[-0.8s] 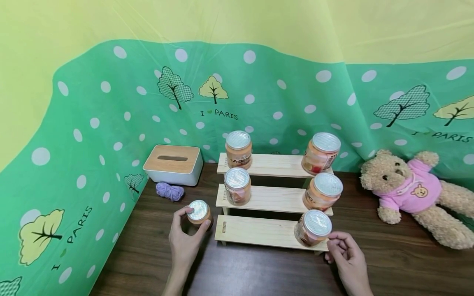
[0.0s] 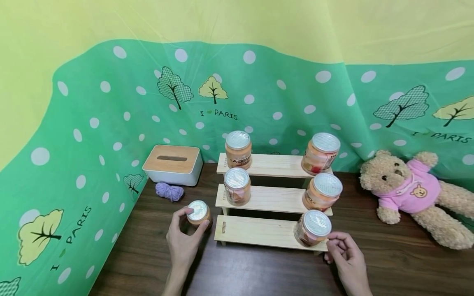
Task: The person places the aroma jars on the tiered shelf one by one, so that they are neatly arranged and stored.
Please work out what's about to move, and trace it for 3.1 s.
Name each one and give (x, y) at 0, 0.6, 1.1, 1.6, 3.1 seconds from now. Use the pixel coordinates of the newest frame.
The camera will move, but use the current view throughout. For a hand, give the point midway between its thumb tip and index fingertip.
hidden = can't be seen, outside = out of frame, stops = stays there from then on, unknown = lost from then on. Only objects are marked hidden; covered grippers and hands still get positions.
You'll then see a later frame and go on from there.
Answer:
orange aroma jar with silver lid: (198, 215) (195, 215) (199, 217) (208, 220) hidden
left hand: (206, 217) (204, 219) (205, 219) (216, 224) unknown

